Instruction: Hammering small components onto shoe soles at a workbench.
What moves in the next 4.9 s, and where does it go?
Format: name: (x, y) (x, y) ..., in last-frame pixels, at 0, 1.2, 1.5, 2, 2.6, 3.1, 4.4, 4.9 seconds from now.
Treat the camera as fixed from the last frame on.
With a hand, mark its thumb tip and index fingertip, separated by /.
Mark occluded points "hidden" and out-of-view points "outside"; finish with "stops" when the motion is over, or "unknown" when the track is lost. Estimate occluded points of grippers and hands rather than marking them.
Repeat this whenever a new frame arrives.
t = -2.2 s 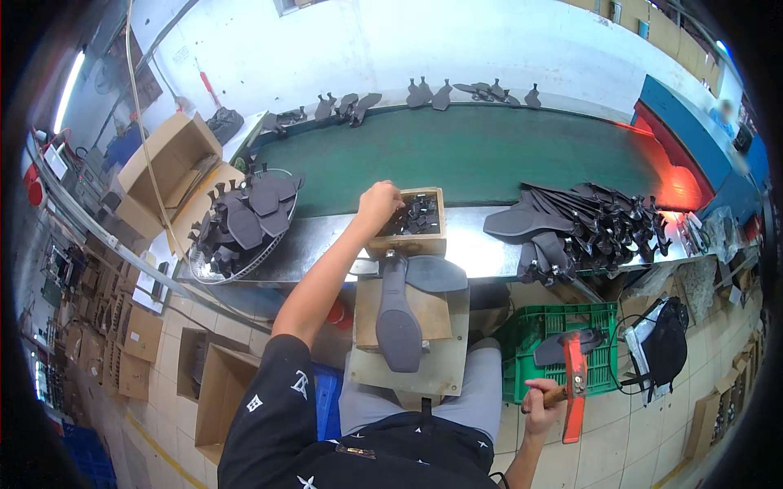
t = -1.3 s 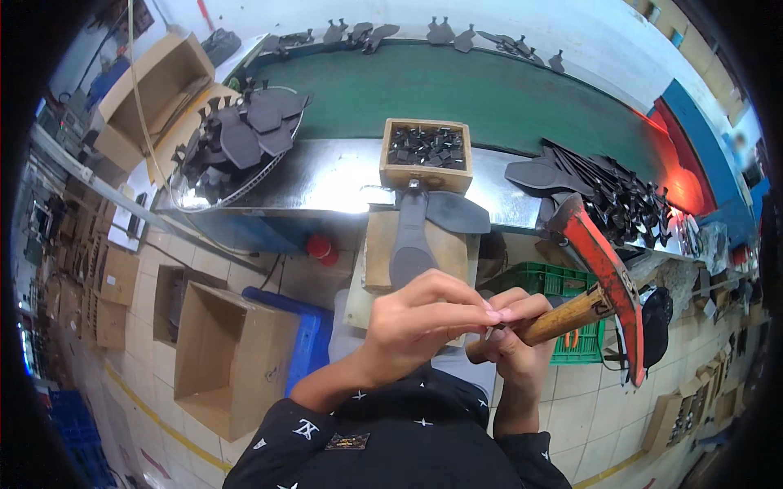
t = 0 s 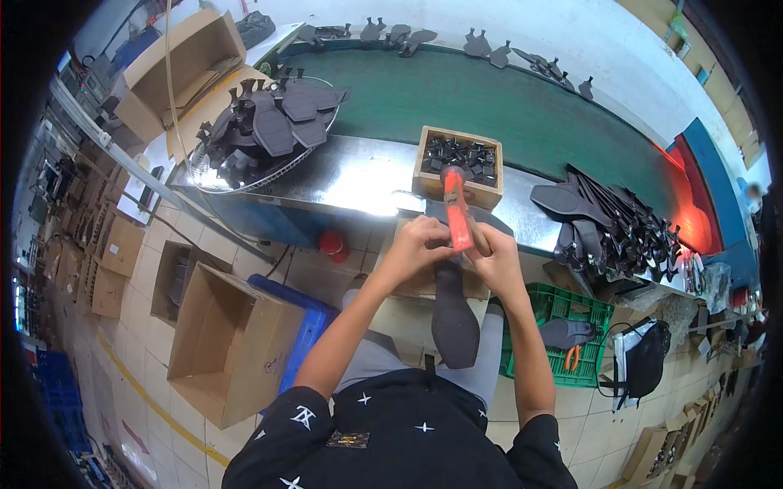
red-headed hammer with wooden handle: (462, 220) (491, 250) (491, 261) (454, 277) (447, 285) (447, 285) (523, 353) (556, 373)
dark gray heeled shoe sole: (453, 306) (451, 308) (453, 312) (428, 410) (421, 447) (405, 384) hidden hidden
dark gray heeled shoe sole: (485, 220) (485, 220) (485, 220) (485, 220) (485, 220) (485, 220) (437, 305) (434, 283)
small black heel tip: (448, 247) (449, 246) (451, 247) (454, 358) (468, 409) hidden hidden hidden
left hand: (450, 254)/(451, 235) (449, 269)/(429, 198) (453, 273)/(453, 245) (450, 379)/(439, 384) (461, 425)/(459, 457) (420, 376)/(434, 347) (435, 225)/(441, 193) (419, 130)/(415, 124)
right hand: (463, 246)/(464, 234) (501, 287)/(506, 252) (500, 293)/(496, 267) (482, 298)/(464, 275) (467, 429)/(456, 399) (516, 261)/(522, 252) (511, 376)/(516, 367) (535, 379)/(541, 370)

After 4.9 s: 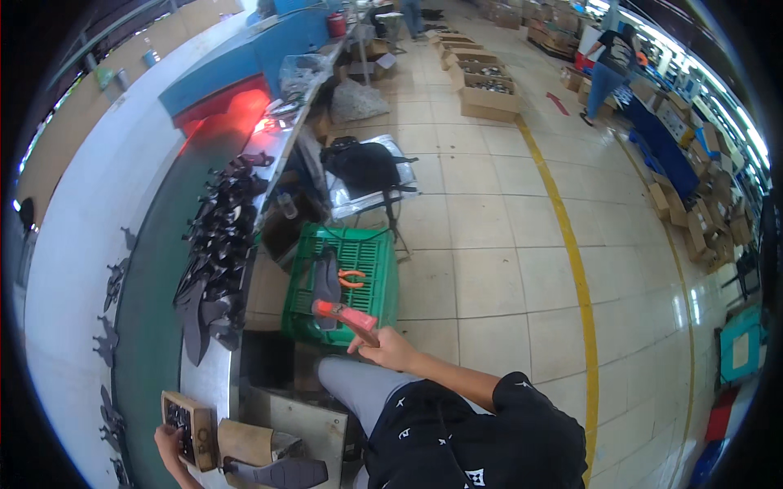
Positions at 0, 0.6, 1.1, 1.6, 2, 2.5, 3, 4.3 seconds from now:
red-headed hammer with wooden handle: (355, 324) (256, 365) (229, 446) (223, 425) (208, 419) (230, 448) (227, 441) (257, 460)
dark gray heeled shoe sole: (279, 472) (279, 472) (279, 472) (279, 472) (285, 471) (291, 463) (289, 470) outside
small black heel tip: hidden (192, 457) outside (250, 478) (232, 452) (246, 459) (243, 454) outside
left hand: (177, 431)/(173, 434) (205, 462)/(195, 465) outside (262, 486)/(233, 486) (241, 455)/(231, 453) (255, 453)/(243, 452) (253, 457)/(241, 453) outside
right hand: (361, 351)/(351, 344) (267, 414)/(249, 408) outside (258, 479)/(256, 471) (238, 452)/(235, 446) (244, 450)/(234, 451) (254, 458)/(234, 448) (266, 452)/(241, 459)

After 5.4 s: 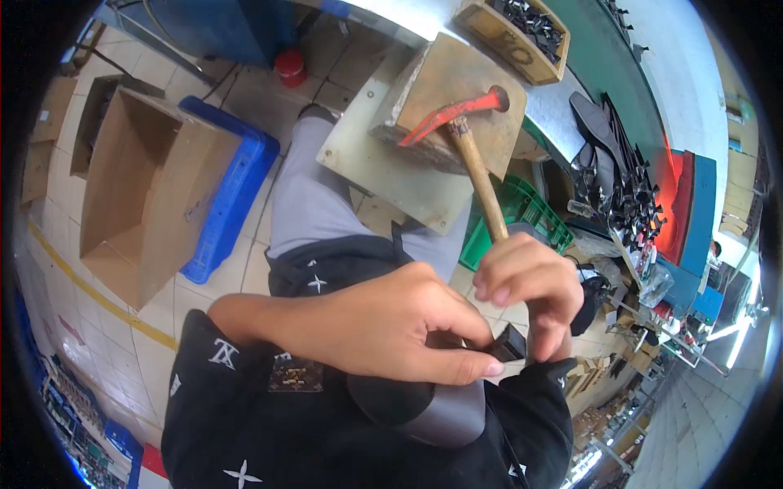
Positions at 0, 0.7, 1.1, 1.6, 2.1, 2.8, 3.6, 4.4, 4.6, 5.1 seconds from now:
red-headed hammer with wooden handle: (469, 147) (469, 147) (469, 147) (469, 147) (469, 147) (495, 262) (544, 237) (668, 277) (665, 274) (649, 259)
dark gray heeled shoe sole: (440, 403) (431, 268) hidden hidden hidden hidden hidden hidden hidden hidden
dark gray heeled shoe sole: (596, 128) (596, 128) (596, 128) (588, 119) (571, 113) (456, 146) (486, 163) stops
small black heel tip: hidden hidden hidden hidden hidden hidden hidden (639, 240) (622, 239) (589, 219)
left hand: (475, 382)/(466, 366) (463, 272)/(469, 232) unknown
right hand: (540, 369)/(496, 299) (605, 264)/(595, 241) (612, 212)/(616, 208) (622, 152)/(620, 149) (618, 185)/(715, 157) (480, 278)/(486, 269) (537, 243)/(538, 236) (624, 253)/(631, 229) (610, 255)/(618, 233) (586, 240)/(593, 222)

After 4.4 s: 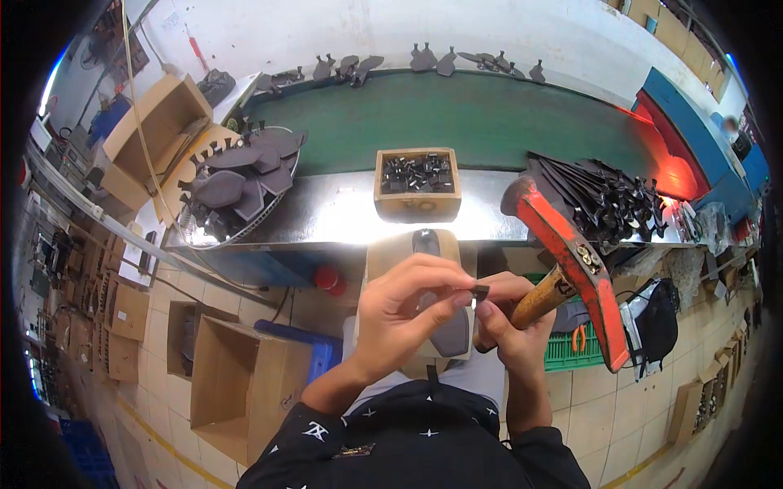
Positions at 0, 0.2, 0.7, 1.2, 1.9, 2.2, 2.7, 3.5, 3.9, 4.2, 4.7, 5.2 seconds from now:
red-headed hammer with wooden handle: (560, 279) (560, 279) (539, 283) (466, 213) (438, 224) (433, 230) (448, 257) (454, 263) (436, 266) (431, 294) stops
dark gray heeled shoe sole: (438, 300) (438, 300) (438, 300) (443, 301) (441, 312) (441, 315) (441, 317) (447, 318) (446, 399) (451, 436) (454, 437) (468, 456)
small black heel tip: (480, 291) (478, 298) (461, 302) (437, 236) (424, 249) (422, 250) (427, 248) (429, 254) (439, 343) (438, 370) (437, 373) (471, 400)
left hand: (456, 296)/(459, 268) (460, 301)/(467, 287) (451, 307)/(449, 290) (434, 243)/(426, 227) (426, 256)/(428, 239) (428, 254)/(428, 238) (430, 255)/(430, 242) (433, 279)/(421, 250) (432, 364)/(424, 357) (430, 395)/(424, 394) (432, 401)/(439, 392) (460, 425)/(439, 423)
right hand: (481, 306)/(482, 286) (480, 313)/(484, 294) (466, 315)/(465, 302) (447, 242)/(446, 234) (437, 248)/(436, 235) (439, 249)/(445, 236) (453, 291)/(457, 257) (456, 291)/(457, 260) (455, 291)/(443, 258) (433, 356)/(423, 337) (446, 388)/(430, 375) (505, 256)/(499, 277)

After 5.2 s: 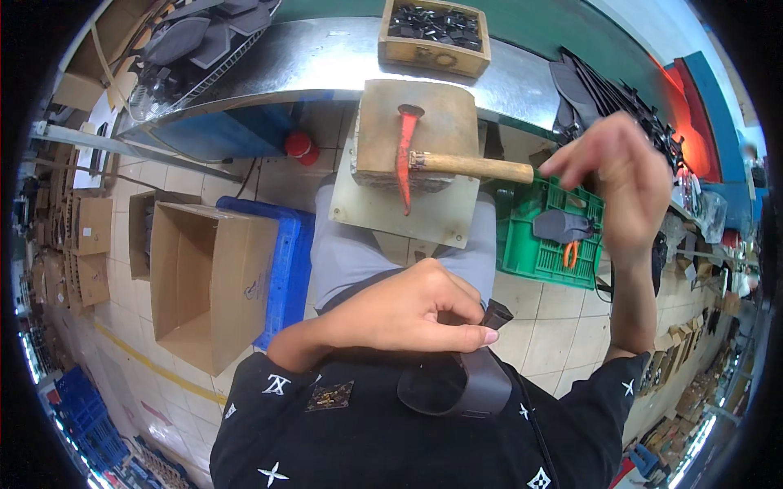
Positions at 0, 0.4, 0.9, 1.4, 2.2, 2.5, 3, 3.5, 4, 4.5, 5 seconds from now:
red-headed hammer with wooden handle: (443, 163) (443, 163) (443, 163) (443, 163) (542, 134) (484, 115) hidden hidden (596, 117) (438, 158) (438, 158)
dark gray heeled shoe sole: (471, 377) (464, 387) (456, 401) (444, 407) (440, 177) (451, 164) (459, 164) (475, 162) (469, 221) (472, 383) (490, 396)
small black heel tip: (498, 313) (499, 326) (500, 341) (495, 340) (391, 86) (413, 95) (414, 91) (437, 88) (428, 147) (478, 301) (517, 320)
left hand: (482, 345)/(453, 339) (479, 355)/(464, 348) (482, 371)/(458, 368) (474, 373)/(466, 367) (396, 107)/(398, 95) (417, 127)/(400, 89) (423, 134)/(399, 88) (441, 134)/(415, 85) (428, 172)/(420, 166) (470, 336)/(454, 326) (498, 360)/(507, 363)
right hand: (603, 132)/(578, 157) (500, 335)/(493, 314) (569, 200)/(567, 206) (525, 342)/(470, 330) (533, 203)/(526, 192) (497, 194)/(502, 172) (679, 184)/(655, 169) (710, 263)/(690, 242) (569, 168)/(583, 148) (514, 287)/(461, 242) (566, 293)/(494, 326)

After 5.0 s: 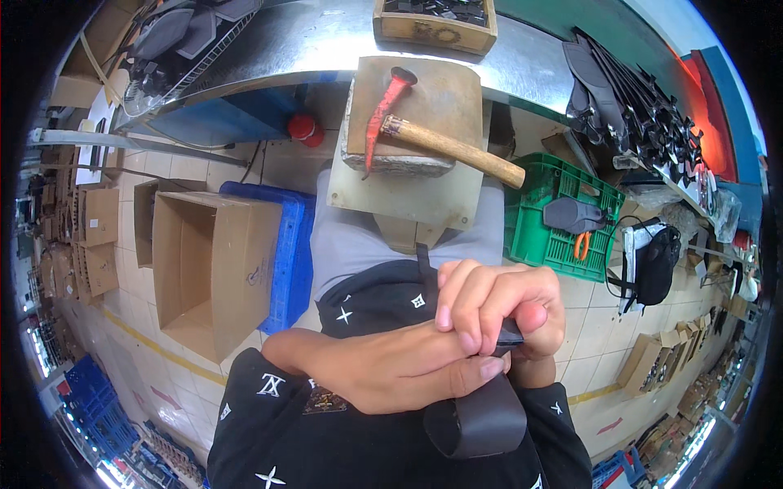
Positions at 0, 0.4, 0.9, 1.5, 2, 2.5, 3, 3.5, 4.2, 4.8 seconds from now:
red-headed hammer with wooden handle: (422, 137) (422, 137) (422, 137) (422, 137) (422, 137) (422, 137) (491, 181) (596, 261) (677, 158) (545, 106)
dark gray heeled shoe sole: (480, 406) (476, 415) (540, 272) (579, 233) stops
dark gray heeled shoe sole: hidden hidden hidden (628, 74) (627, 69) outside (399, 168) (427, 148) stops
small black heel tip: hidden hidden hidden hidden hidden hidden hidden hidden (547, 99) (459, 120)
left hand: (485, 375)/(499, 373) (496, 379)/(505, 380) (588, 236)/(582, 127) (497, 162)/(483, 118) (426, 136)/(422, 103) (573, 79)/outside (381, 95)/(376, 64) (418, 11)/(415, 7) (528, 98)/(519, 89) (449, 123)/(453, 116)
right hand: (564, 314)/(481, 340) (558, 329)/(485, 353) (565, 263)/(573, 238) (665, 101)/(673, 113) (677, 108)/(675, 123) unknown

